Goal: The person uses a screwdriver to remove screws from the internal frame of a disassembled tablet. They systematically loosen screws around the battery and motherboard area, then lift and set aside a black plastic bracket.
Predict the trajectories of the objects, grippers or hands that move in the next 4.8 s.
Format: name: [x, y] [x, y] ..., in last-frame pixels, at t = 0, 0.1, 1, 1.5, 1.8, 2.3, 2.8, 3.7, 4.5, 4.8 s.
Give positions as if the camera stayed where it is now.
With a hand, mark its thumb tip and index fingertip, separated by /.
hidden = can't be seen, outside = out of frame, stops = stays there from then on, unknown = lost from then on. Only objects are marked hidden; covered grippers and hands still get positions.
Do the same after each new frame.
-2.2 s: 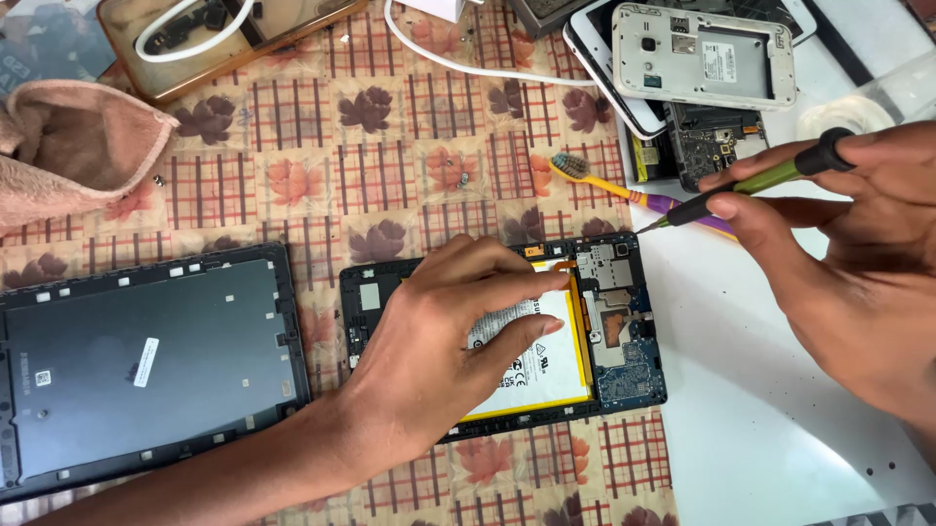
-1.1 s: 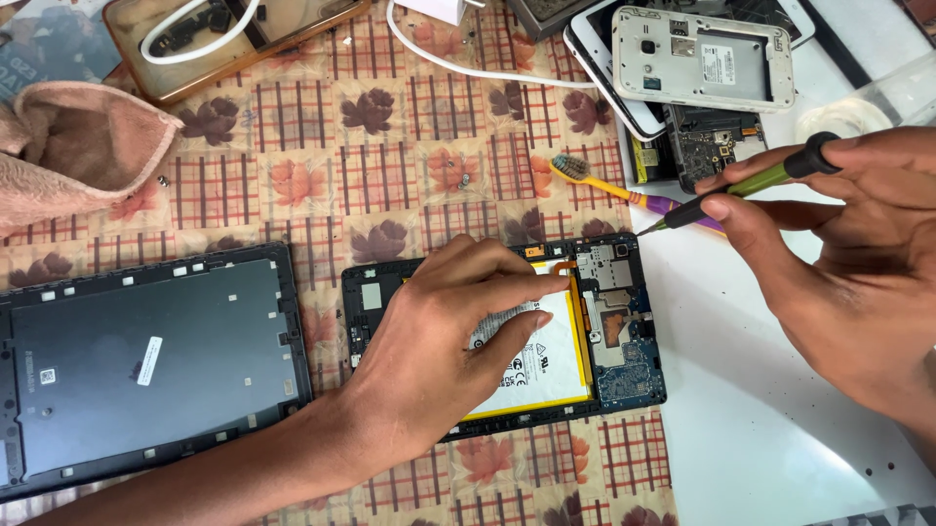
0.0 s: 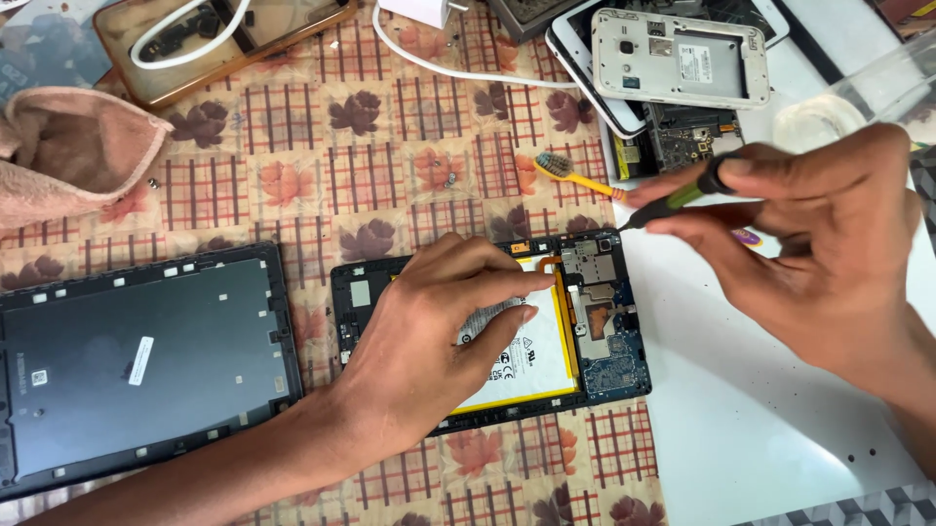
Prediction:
green and black screwdriver: [679, 197] [676, 197] [676, 189] [672, 193] [668, 192] [668, 201] [670, 197] [480, 92] [509, 106] [622, 137]
left hand: [519, 318]/[540, 289] [518, 319]/[538, 291] [518, 316]/[539, 297] stops
right hand: [672, 230]/[762, 167] [666, 237]/[763, 153] [683, 233]/[747, 176] [683, 236]/[751, 178] [668, 233]/[731, 178] [648, 234]/[743, 184] [650, 202]/[756, 149] [476, 128]/[532, 47] [506, 134]/[577, 56] [604, 177]/[725, 77]

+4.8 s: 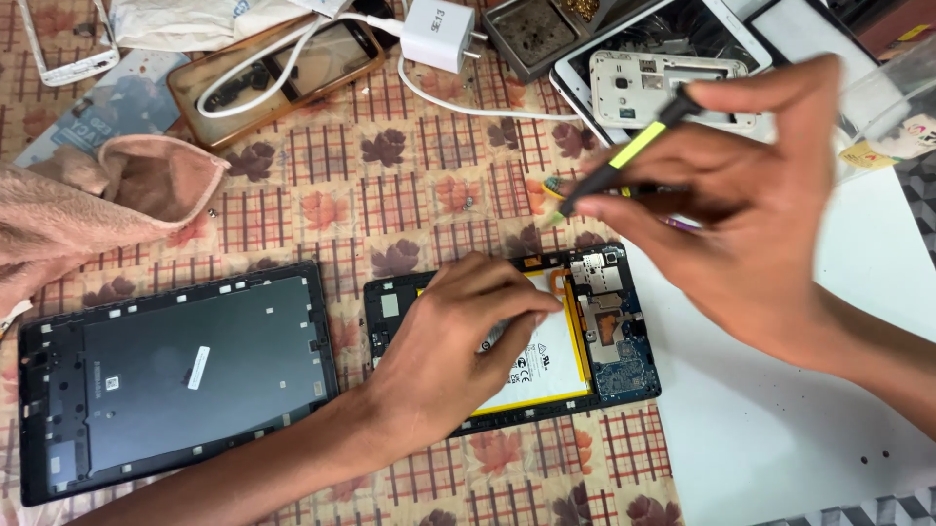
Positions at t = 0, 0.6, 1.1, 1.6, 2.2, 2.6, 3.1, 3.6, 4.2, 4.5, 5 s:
green and black screwdriver: [620, 161] [696, 244] [703, 252] [703, 250] [705, 252] [705, 252] [701, 253] [713, 249] [717, 257] [717, 254] [729, 273]
left hand: [533, 324]/[548, 313] [534, 319]/[546, 310] [533, 326]/[542, 314] [535, 329]/[544, 316] [537, 333]/[547, 320] [536, 335]/[546, 322] [587, 432]/[616, 355] [598, 431]/[621, 344] [592, 425]/[606, 351] [593, 423]/[609, 352] [585, 414]/[603, 351]
right hand: [607, 196]/[704, 108] [691, 272]/[767, 181] [701, 277]/[765, 194] [702, 276]/[761, 190] [708, 276]/[760, 193] [703, 275]/[759, 192] [694, 273]/[756, 189] [701, 265]/[776, 181] [708, 284]/[781, 199] [706, 279]/[780, 194] [712, 312]/[720, 268]

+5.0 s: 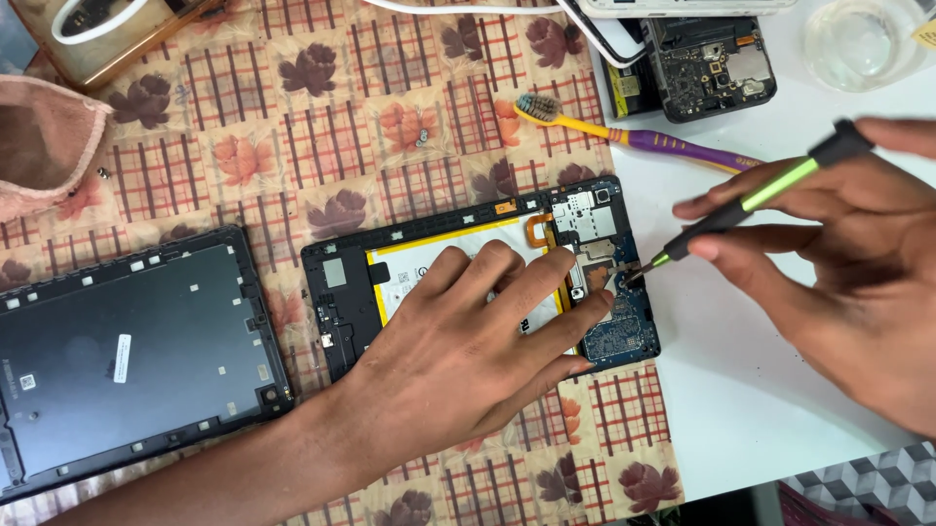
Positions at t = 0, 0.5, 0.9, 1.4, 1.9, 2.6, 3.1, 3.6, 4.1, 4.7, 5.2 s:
green and black screwdriver: [747, 205] [720, 272] [680, 290] [700, 255] [707, 269] [692, 292] [692, 292] [716, 247] [706, 260] [465, 55] [469, 49]
left hand: [574, 374]/[594, 304] [569, 368]/[592, 304] [572, 363]/[591, 292] [572, 366]/[592, 285] [567, 361]/[588, 286] [566, 362]/[588, 285] [564, 361]/[587, 291] [566, 360]/[593, 290] [564, 357]/[594, 289] [565, 353]/[589, 294] [564, 354]/[587, 295]
right hand: [723, 254]/[736, 199] [805, 239]/[711, 299] [765, 219]/[656, 267] [693, 270]/[681, 242] [766, 285]/[687, 310] [682, 287]/[689, 243] [703, 324]/[740, 282] [689, 273]/[741, 247] [678, 283]/[688, 256] [470, 83]/outside [474, 78]/outside

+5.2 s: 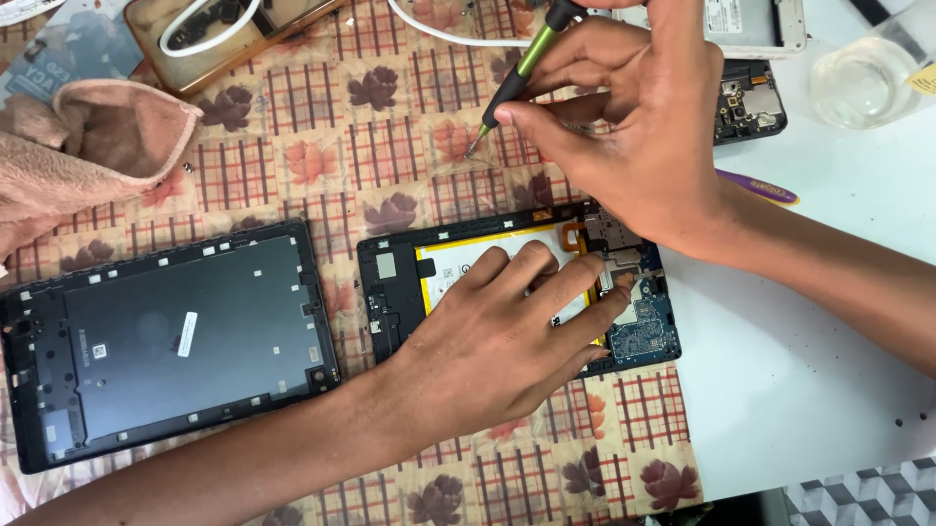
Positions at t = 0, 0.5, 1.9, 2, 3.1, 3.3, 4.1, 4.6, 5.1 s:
green and black screwdriver: [519, 76] [513, 79] [759, 219] [757, 218] [726, 237] [730, 232] [713, 239] [698, 252] [722, 252]
right hand: [518, 102]/outside [513, 106]/outside [739, 268]/[782, 214] [734, 284]/[743, 247] [718, 273]/[794, 200] [739, 246]/[713, 246] [697, 268]/[755, 215] [711, 287]/[781, 201] [711, 282]/[735, 238]

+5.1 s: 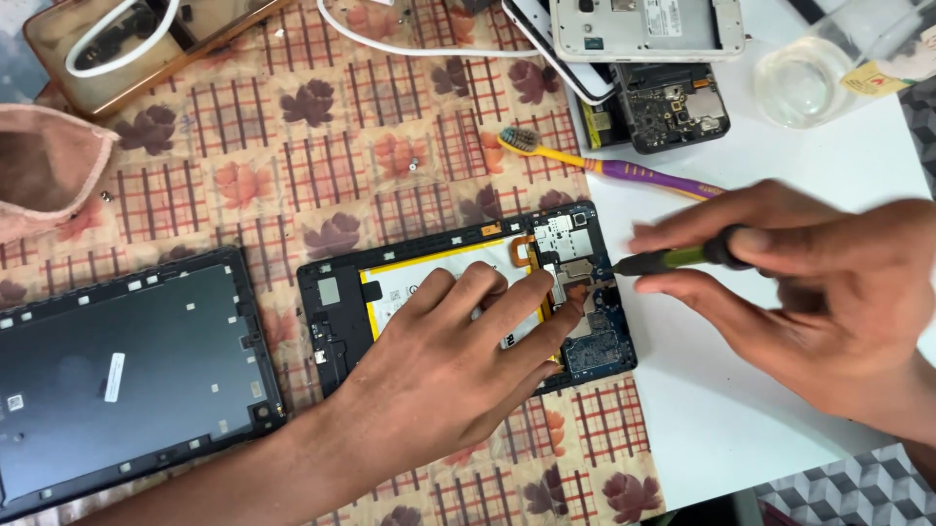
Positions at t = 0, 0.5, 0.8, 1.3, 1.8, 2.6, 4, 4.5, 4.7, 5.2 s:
green and black screwdriver: [673, 259] [678, 257] [670, 267] [668, 261] [660, 247] [527, 149] [447, 102] [453, 95] [559, 103] [695, 310]
left hand: [544, 375]/[567, 307] [543, 378]/[569, 306] [542, 378]/[570, 306] [544, 374]/[574, 304] [547, 372]/[574, 305] [544, 368]/[569, 310] [540, 371]/[570, 311] [539, 371]/[573, 307] [542, 364]/[572, 300] [478, 397]/[554, 319]
right hand: [664, 289]/[684, 245] [649, 290]/[715, 230] [643, 295]/[700, 251] [670, 286]/[740, 235] [658, 297]/[734, 227] [517, 174]/[589, 86] [442, 130]/[487, 46] [443, 119]/[496, 17] [548, 138]/[646, 32] [673, 349]/[773, 246]

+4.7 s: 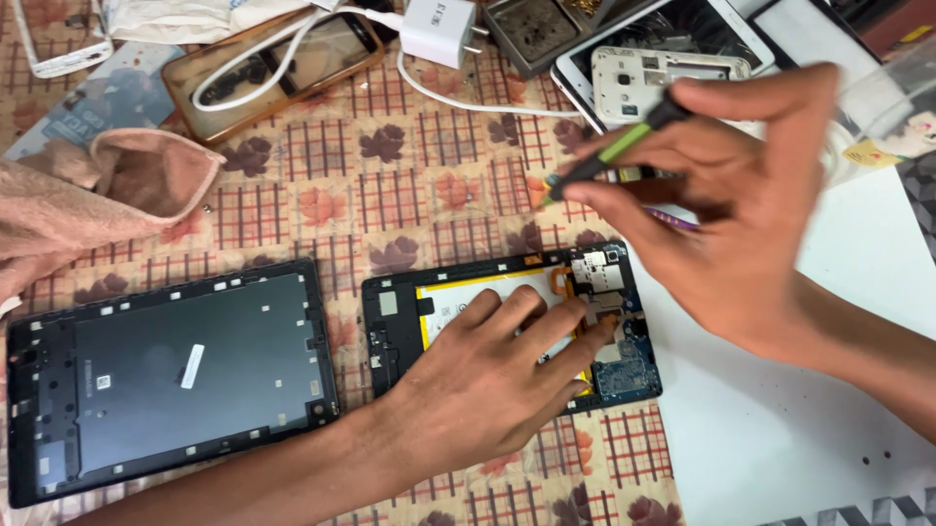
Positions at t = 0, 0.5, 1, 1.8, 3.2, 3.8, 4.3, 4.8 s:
green and black screwdriver: [607, 156] [718, 343] [686, 332] [632, 392] [656, 389] [665, 404] [665, 373] [665, 404]
left hand: [571, 389]/[602, 330] [505, 420]/[583, 347] [509, 424]/[583, 355] [519, 412]/[582, 359] [522, 403]/[578, 356] [514, 410]/[581, 351] [497, 425]/[571, 357] [508, 406]/[573, 354]
right hand: [594, 184]/[685, 107] [696, 381]/[789, 288] [678, 369]/[774, 287] [646, 430]/[637, 390] [683, 417]/[668, 389] [642, 424]/[670, 385] [638, 411]/[689, 361] [648, 415]/[693, 375]

